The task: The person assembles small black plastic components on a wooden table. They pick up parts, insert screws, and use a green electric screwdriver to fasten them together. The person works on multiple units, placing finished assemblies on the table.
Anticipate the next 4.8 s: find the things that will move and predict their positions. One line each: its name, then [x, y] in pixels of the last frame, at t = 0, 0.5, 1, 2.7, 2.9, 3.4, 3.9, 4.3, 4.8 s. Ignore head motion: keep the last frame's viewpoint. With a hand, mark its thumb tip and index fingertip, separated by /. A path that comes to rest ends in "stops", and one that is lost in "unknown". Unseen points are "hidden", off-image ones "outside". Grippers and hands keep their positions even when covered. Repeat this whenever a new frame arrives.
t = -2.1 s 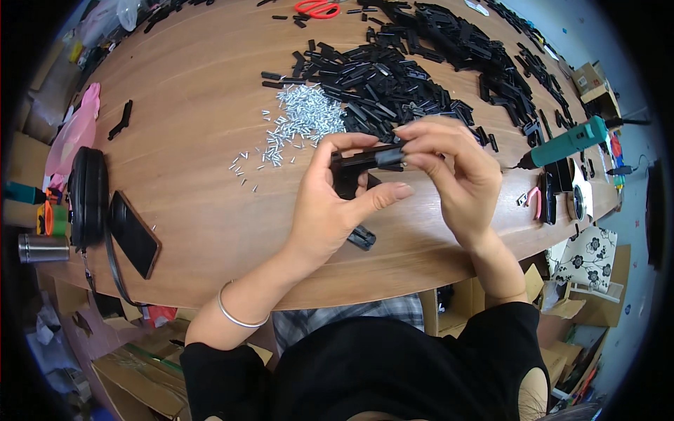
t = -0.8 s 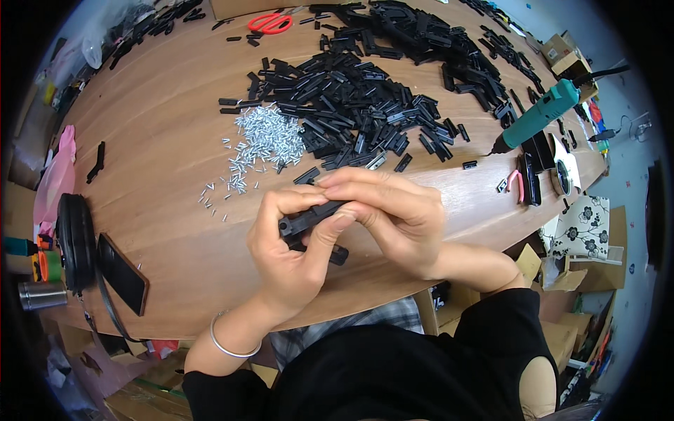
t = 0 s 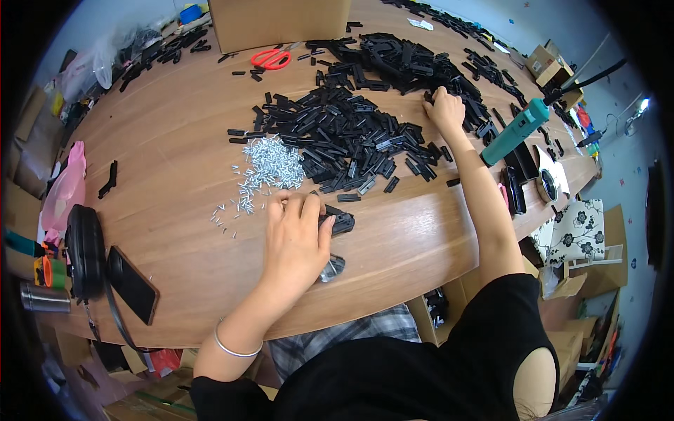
black plastic pistol-shaped half shell: hidden [347, 242] [376, 290] [227, 319] [230, 317] [237, 312] [325, 304] [342, 325] [338, 347]
left hand: [330, 217]/[321, 205] [356, 230]/[348, 206] [379, 287]/[377, 265] [214, 314]/[216, 286] [215, 314]/[222, 286] [223, 303]/[228, 273] [328, 302]/[326, 280] [381, 350]/[351, 307] [374, 348]/[344, 333]
right hand: [428, 104]/[439, 96] [409, 241]/[408, 224] [469, 198]/[466, 186] [377, 154]/[366, 132] [433, 152]/[442, 128] [414, 117]/[412, 104] [415, 206]/[412, 193] [373, 325]/[371, 314] [366, 338]/[360, 334]

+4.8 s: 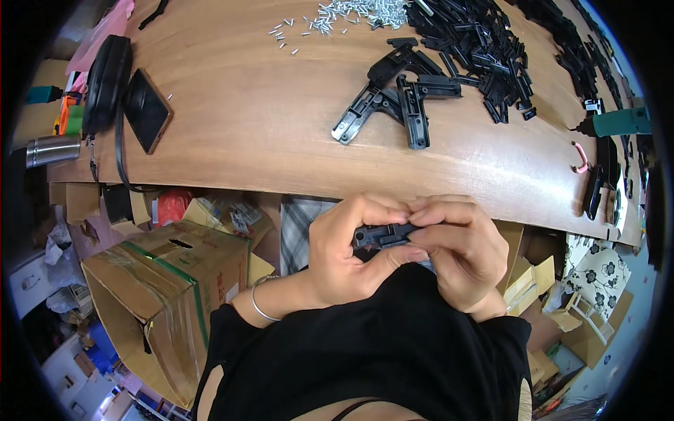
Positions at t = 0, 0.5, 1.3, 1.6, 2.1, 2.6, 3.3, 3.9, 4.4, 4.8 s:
black plastic pistol-shaped half shell: [379, 236] [343, 233] [263, 167] [278, 158] [286, 170] [250, 141] [339, 166] [384, 203] [425, 260] [434, 271]
small black T-shaped plastic part: hidden hidden hidden hidden hidden outside [354, 212] hidden hidden hidden
left hand: [424, 257]/[397, 218] [391, 234]/[357, 193] [265, 196]/[245, 158] [268, 195]/[266, 156] [263, 200]/[293, 170] [240, 167]/[226, 135] [297, 159]/[352, 129] [367, 248]/[362, 162] [385, 277]/[424, 209] [395, 296]/[433, 235]
right hand: [418, 239]/[419, 228] [389, 224]/[373, 187] outside outside outside outside [375, 224]/[366, 202] [382, 254]/[394, 231] [410, 244]/[394, 224] [386, 236]/[372, 234]

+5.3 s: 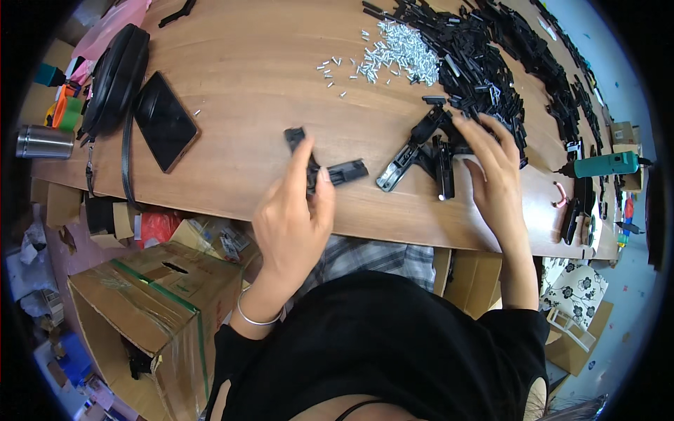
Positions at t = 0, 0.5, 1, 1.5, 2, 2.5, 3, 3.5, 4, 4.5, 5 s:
black plastic pistol-shaped half shell: [435, 119] [435, 119] [435, 119] [435, 119] [435, 119] [435, 119] [435, 119] [435, 119] [435, 119] [417, 126] [373, 86]
black plastic pistol-shaped half shell: [444, 156] [370, 198] [334, 201] [354, 205] [350, 194] [404, 204] [435, 244] [447, 283] [318, 216] [232, 136] [249, 111]
left hand: [328, 181]/[304, 142] [381, 204]/[383, 165] [341, 206]/[347, 169] [361, 211]/[365, 172] [340, 200]/[350, 160] [385, 215]/[395, 167] [411, 266]/[416, 198] [415, 289]/[445, 239] [300, 217]/[275, 169] [271, 163]/[215, 127] [232, 150]/[217, 121]
right hand: [477, 161]/[463, 125] [419, 58]/[402, 42] [415, 12]/[408, 6] [411, 10]/outside [426, 44]/[422, 38] [425, 243]/[423, 225] [418, 275]/[448, 228] [434, 264]/[415, 268] [448, 195]/[440, 174] [444, 130]/[432, 93] [420, 84]/[391, 55]

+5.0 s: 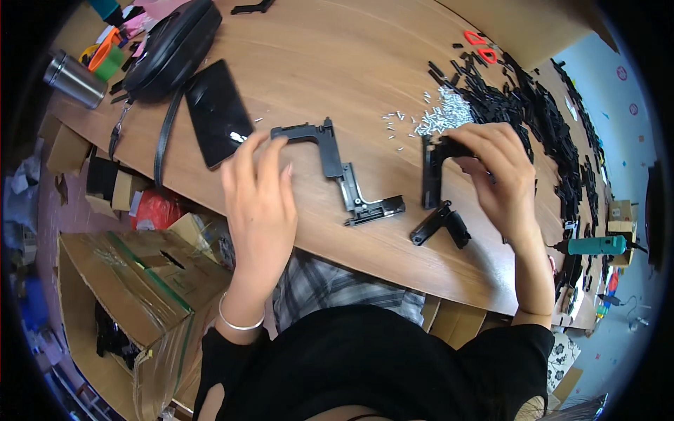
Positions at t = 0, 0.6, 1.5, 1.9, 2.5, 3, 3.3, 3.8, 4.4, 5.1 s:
black plastic pistol-shaped half shell: [436, 154] [475, 175] [370, 237] [362, 245] [377, 262] [380, 265] [401, 260] [425, 275] [437, 296] [445, 312]
black plastic pistol-shaped half shell: [319, 139] [306, 144] [270, 189] stops
small black T-shaped plastic part: hidden hidden hidden hidden hidden [464, 95] [462, 275] [428, 300] [444, 323] hidden
left hand: [289, 169]/[284, 137] [286, 155]/[298, 122] [385, 267]/[373, 203] [370, 262]/[366, 214] [386, 277]/[389, 232] [391, 276]/[390, 233] [400, 261]/[412, 234] [417, 280]/[439, 251] [438, 321]/[443, 263] [425, 327]/[452, 278]
right hand: [471, 161]/[460, 133] [492, 186]/[494, 161] [437, 176]/[419, 153] [475, 82]/[472, 76] [474, 76]/[470, 73] [475, 107]/[476, 99] [465, 282]/[477, 272] [429, 309]/[441, 299] [442, 327]/[450, 316] [445, 335]/[461, 283]

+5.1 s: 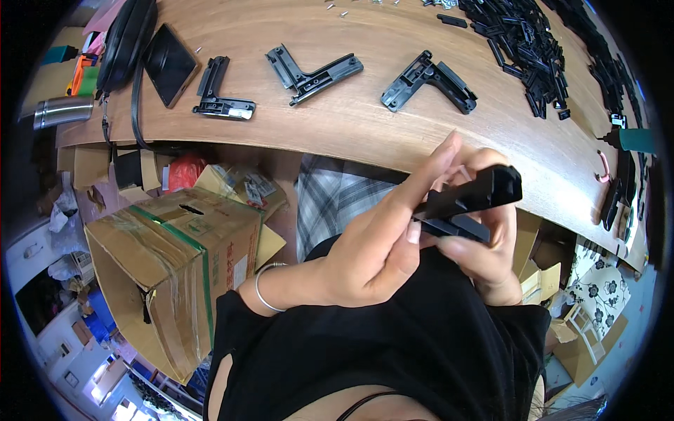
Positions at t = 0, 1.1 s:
black plastic pistol-shaped half shell: [453, 205] [394, 112]
black plastic pistol-shaped half shell: [427, 73] [475, 59]
left hand: [416, 224]/[441, 143] [429, 139]/[373, 63]
right hand: [452, 240]/[468, 156] [522, 81]/[518, 33]

